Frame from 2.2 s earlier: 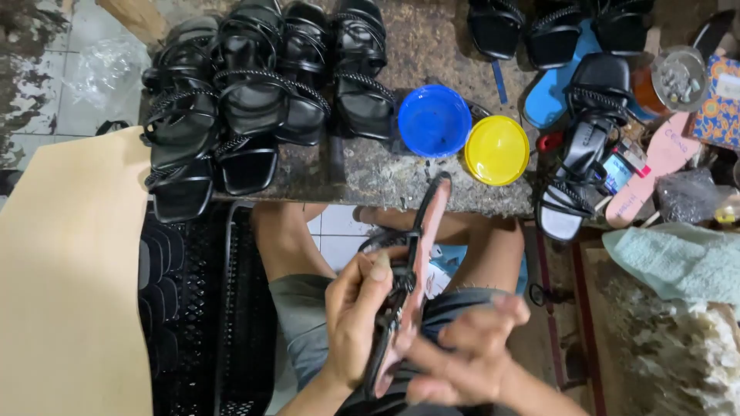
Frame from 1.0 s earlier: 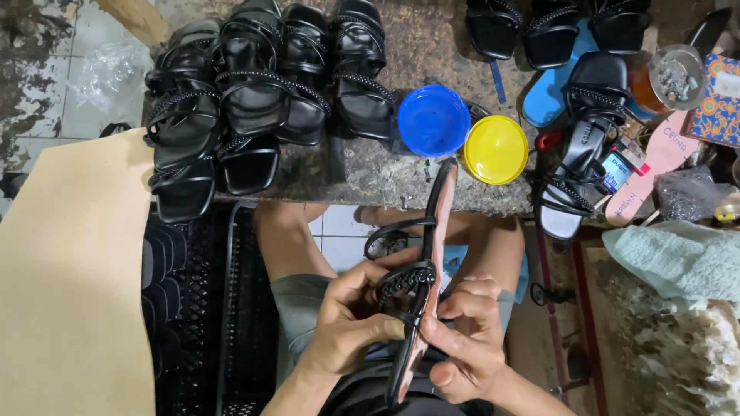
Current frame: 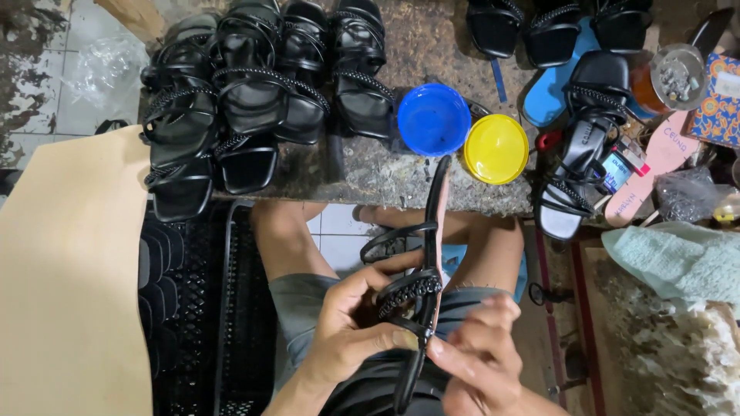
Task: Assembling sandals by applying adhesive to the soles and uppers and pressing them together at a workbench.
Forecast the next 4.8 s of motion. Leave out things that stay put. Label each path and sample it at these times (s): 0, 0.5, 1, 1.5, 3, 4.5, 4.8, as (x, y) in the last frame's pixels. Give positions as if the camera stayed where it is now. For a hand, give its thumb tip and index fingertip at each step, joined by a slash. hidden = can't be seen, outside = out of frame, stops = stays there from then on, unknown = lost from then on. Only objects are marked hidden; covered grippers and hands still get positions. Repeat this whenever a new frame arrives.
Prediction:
black strappy sandal with pink underside: (424, 287) (428, 288) (417, 280) (415, 281) (369, 259) (362, 286) (347, 264)
left hand: (416, 334)/(406, 301) (420, 343)/(407, 307) (404, 299)/(393, 282) (399, 275)/(393, 277) (342, 229)/(380, 212) (330, 266)/(407, 239) (330, 274)/(398, 252)
right hand: (460, 361)/(433, 342) outside/(440, 351) (436, 397)/(418, 334) (416, 413)/(413, 333) (410, 311)/(383, 262) (411, 292)/(399, 228) (411, 198)/(418, 163)

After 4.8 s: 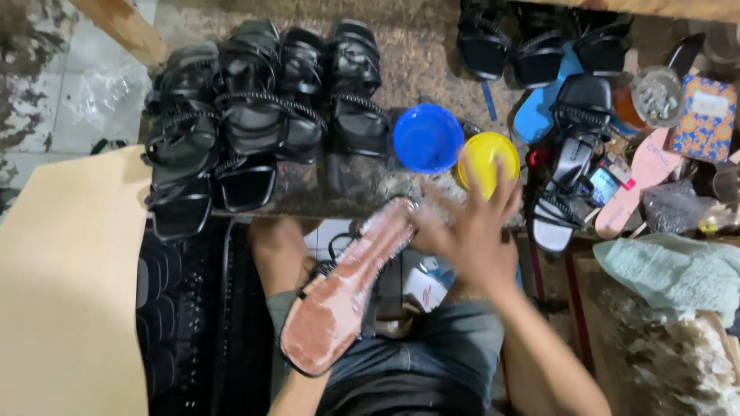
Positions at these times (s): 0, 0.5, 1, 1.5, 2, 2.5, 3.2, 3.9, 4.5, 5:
black strappy sandal with pink underside: (349, 284) (339, 271) (359, 287) (346, 268) (351, 285) (367, 314) (347, 309) (442, 233) outside hidden
left hand: (333, 295)/(398, 272) (310, 254)/(349, 247) (314, 255)/(387, 233) (315, 253)/(373, 218) (318, 262)/(322, 281) (323, 280)/(394, 258) (316, 279)/(341, 253) (349, 264)/(361, 230) (653, 245)/(663, 242) unknown
right hand: (409, 218)/(415, 184) (438, 181)/(427, 174) (354, 411)/(341, 336) (348, 391)/(334, 311) (355, 408)/(374, 310) (394, 364)/(397, 287) (458, 263)/(456, 223) (556, 277)/(573, 208) outside outside

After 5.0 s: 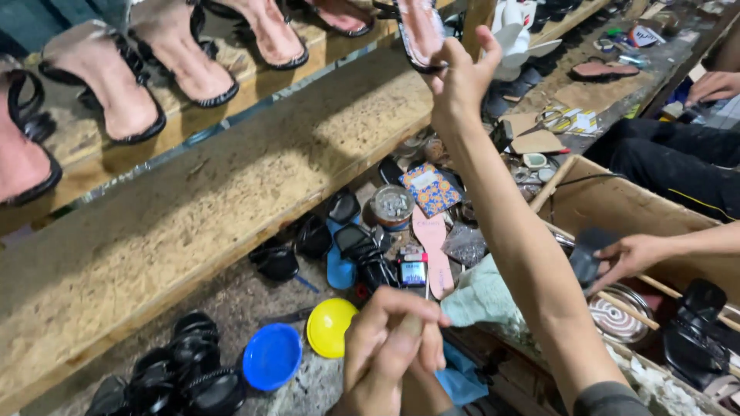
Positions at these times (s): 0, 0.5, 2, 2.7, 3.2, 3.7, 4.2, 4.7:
black strappy sandal with pink underside: (421, 25) (388, 7) hidden hidden hidden hidden hidden hidden
black strappy sandal with pink underside: (379, 273) (379, 273) (379, 273) (379, 273) (326, 368) outside outside outside
left hand: (416, 319)/(436, 321) (442, 311)/(433, 328) unknown
right hand: (439, 53)/(476, 27) (413, 12)/(442, 6) outside outside (347, 353)/(338, 323) outside outside outside

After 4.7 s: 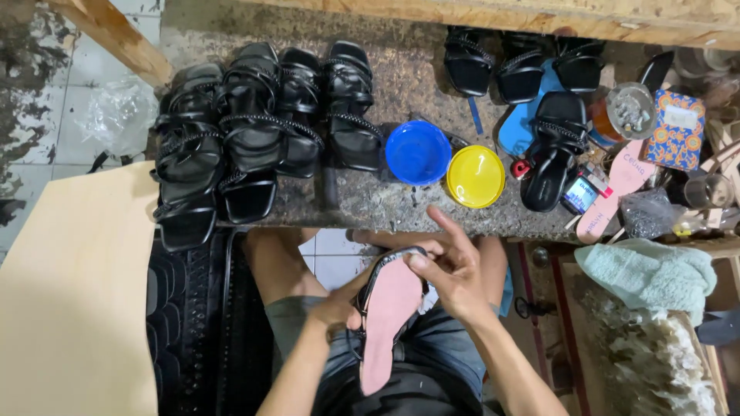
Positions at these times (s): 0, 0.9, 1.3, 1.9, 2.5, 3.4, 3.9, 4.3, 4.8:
black strappy sandal with pink underside: (387, 314) (377, 317) (377, 313) (382, 315) (388, 322) (374, 318) (351, 310) (357, 297) (397, 312)
left hand: (366, 330)/(401, 250) (380, 308)/(385, 257) (374, 301)/(378, 249) (375, 323)/(388, 261) (366, 341)/(396, 272) (354, 318)/(381, 256) (321, 301)/(358, 254) (341, 303)/(350, 244) (381, 372)/(391, 279)
right hand: (417, 258)/(435, 206) (422, 272)/(391, 278) (410, 285)/(384, 263) (377, 341)/(391, 270) (443, 282)/(400, 306) (417, 317)/(380, 296) (416, 213)/(425, 183) (412, 192)/(427, 158) (434, 336)/(413, 269)

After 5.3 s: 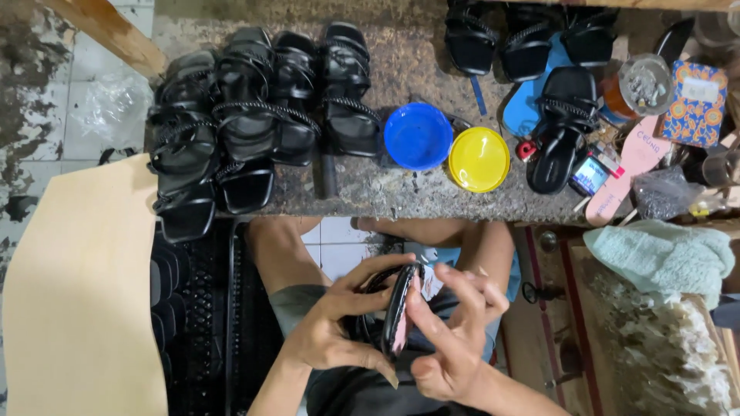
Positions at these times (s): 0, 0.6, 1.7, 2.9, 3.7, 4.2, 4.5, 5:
black strappy sandal with pink underside: (399, 312) (406, 320) (404, 322) (403, 332) (387, 329) (363, 322) (363, 323) (389, 340)
left hand: (389, 384)/(392, 297) (395, 384)/(411, 302) (389, 373)/(409, 286) (398, 384)/(417, 289) (378, 334)/(403, 267) (351, 291)/(375, 242) (356, 291)/(376, 243) (380, 330)/(404, 263)
right hand: (433, 375)/(405, 305) (434, 371)/(406, 321) (428, 376)/(414, 318) (441, 372)/(422, 309) (407, 367)/(398, 305) (404, 172)/(416, 156) (432, 209)/(415, 199) (429, 386)/(406, 336)

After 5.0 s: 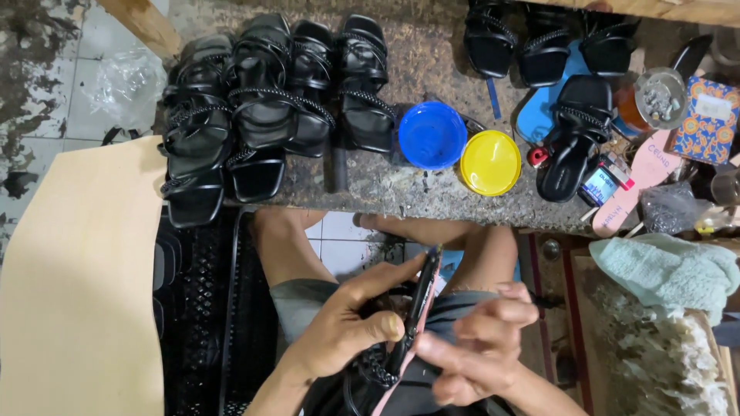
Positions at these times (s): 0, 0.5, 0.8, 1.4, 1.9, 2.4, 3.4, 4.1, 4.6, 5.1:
black strappy sandal with pink underside: (407, 332) (412, 332) (411, 333) (392, 332) (356, 290) (362, 297) (413, 322) (407, 314) (407, 318) (379, 302)
left hand: (400, 320)/(423, 256) (407, 326)/(426, 261) (406, 326)/(425, 262) (363, 276)/(386, 268) (319, 300)/(359, 256) (344, 306)/(369, 266) (379, 367)/(412, 312) (379, 363)/(408, 315) (378, 363)/(406, 317) (361, 311)/(389, 278)
right hand: (445, 380)/(422, 328) (456, 367)/(442, 301) (455, 380)/(425, 335) (442, 289)/(489, 206) (421, 226)/(451, 161) (449, 178)/(437, 174) (445, 354)/(433, 310) (443, 378)/(424, 326) (437, 373)/(423, 324) (423, 166)/(433, 146)

